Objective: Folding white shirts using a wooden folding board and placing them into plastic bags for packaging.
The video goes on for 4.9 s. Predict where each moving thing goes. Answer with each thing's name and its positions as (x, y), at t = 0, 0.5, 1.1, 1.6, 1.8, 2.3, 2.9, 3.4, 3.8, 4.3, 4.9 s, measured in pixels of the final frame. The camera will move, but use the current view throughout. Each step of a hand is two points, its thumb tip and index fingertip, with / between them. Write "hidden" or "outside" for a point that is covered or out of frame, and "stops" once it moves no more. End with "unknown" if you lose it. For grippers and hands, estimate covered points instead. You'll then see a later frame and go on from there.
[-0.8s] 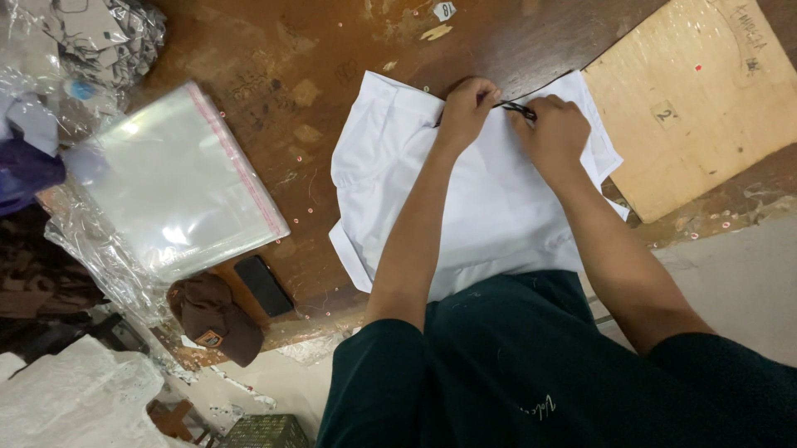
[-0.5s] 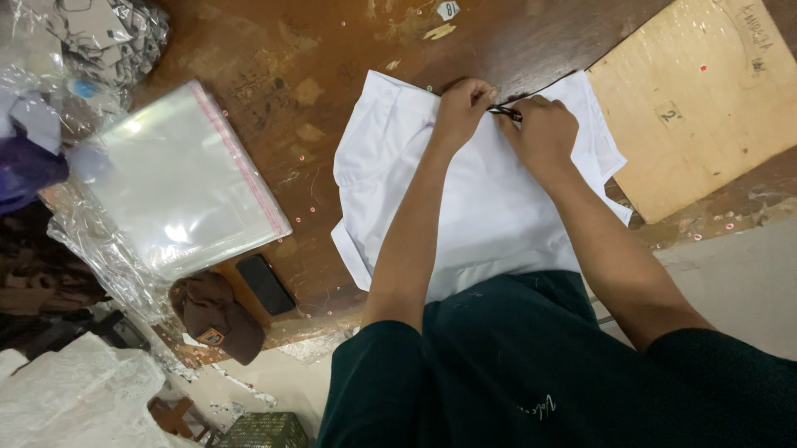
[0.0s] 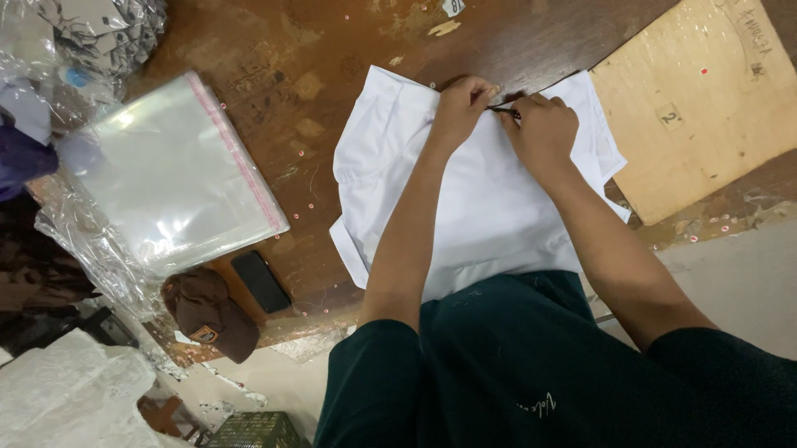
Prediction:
black thread snips: (507, 111) (521, 122) (523, 132) (509, 132) (507, 131) (505, 131) (508, 130) (507, 131) (510, 132) (497, 138) (489, 137)
left hand: (495, 90)/(492, 94) (312, 109)/(306, 86) (438, 125)/(435, 125) (436, 114)/(434, 114) (411, 101)/(412, 104) (368, 119)/(361, 113) (467, 125)/(459, 116) (448, 89)/(447, 86) (460, 128)/(452, 125) (461, 140)/(459, 141) (460, 139)/(458, 139)
right hand: (505, 115)/(517, 118) (513, 125)/(525, 120) (513, 138)/(531, 132) (499, 134)/(514, 128) (499, 136)/(509, 129) (497, 131)/(511, 128) (496, 131)/(512, 127) (498, 135)/(510, 127) (496, 135)/(512, 128) (487, 145)/(503, 136) (479, 140)/(492, 134)

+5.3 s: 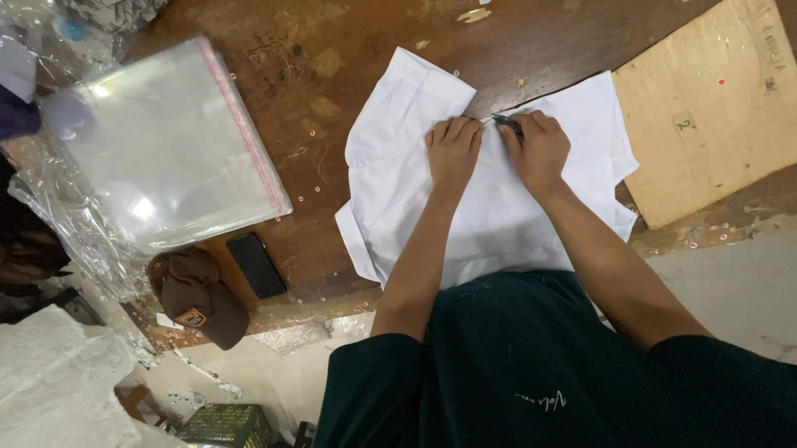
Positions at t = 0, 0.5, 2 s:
black thread snips: (509, 123) (525, 126) (624, 213)
left hand: (480, 127)/(479, 128) (487, 117)/(484, 119) (324, 257)/(300, 253)
right hand: (502, 127)/(513, 123) (513, 129)/(529, 123) (604, 212)/(626, 203)

